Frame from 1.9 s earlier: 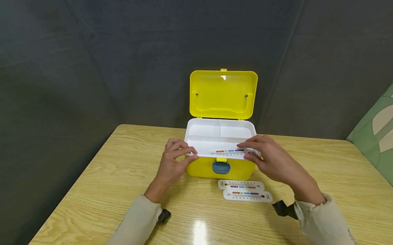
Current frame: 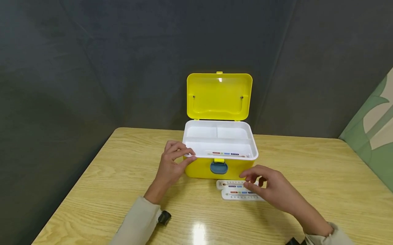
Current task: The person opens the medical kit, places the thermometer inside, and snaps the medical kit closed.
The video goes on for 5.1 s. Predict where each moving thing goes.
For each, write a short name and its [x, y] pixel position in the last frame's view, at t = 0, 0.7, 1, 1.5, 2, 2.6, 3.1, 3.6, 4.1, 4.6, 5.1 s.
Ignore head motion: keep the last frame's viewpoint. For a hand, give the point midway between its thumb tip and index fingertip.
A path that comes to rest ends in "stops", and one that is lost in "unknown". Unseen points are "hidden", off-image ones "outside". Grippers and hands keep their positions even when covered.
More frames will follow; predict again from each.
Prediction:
right hand: [247, 182] [248, 195] [255, 196] [258, 195] [258, 194] [261, 202] [257, 204] [252, 205] stops

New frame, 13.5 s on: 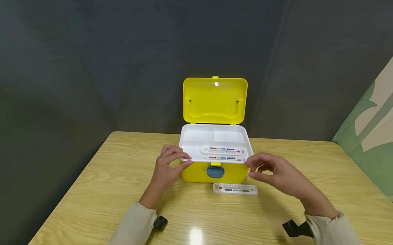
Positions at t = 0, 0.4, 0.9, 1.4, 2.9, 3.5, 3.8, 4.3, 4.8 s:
right hand: [252, 170] [253, 185] [251, 187] [250, 192] [246, 196] stops

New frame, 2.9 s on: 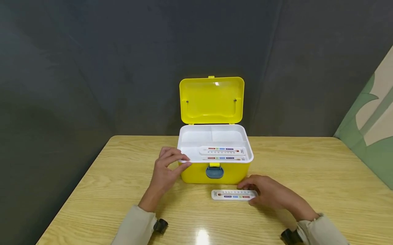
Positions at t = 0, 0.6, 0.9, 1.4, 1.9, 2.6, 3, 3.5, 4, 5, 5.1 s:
white thermometer with colored labels: [235, 195] [235, 195] [235, 195] [235, 194] [233, 195] [233, 195] [232, 193] [233, 190] [233, 185] [231, 176] [230, 174]
right hand: [248, 196] [247, 198] [246, 198] [245, 196] [245, 196] [244, 196] [245, 194] [248, 192] [248, 189] [244, 179] [244, 177]

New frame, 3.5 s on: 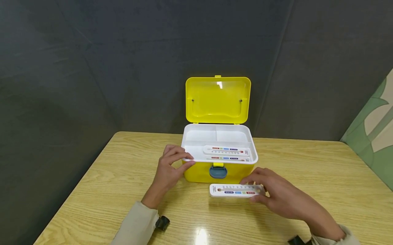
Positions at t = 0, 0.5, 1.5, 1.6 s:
white thermometer with colored labels: [236, 191] [236, 186] [235, 176] [234, 174]
right hand: [251, 193] [251, 190] [248, 180] [248, 178]

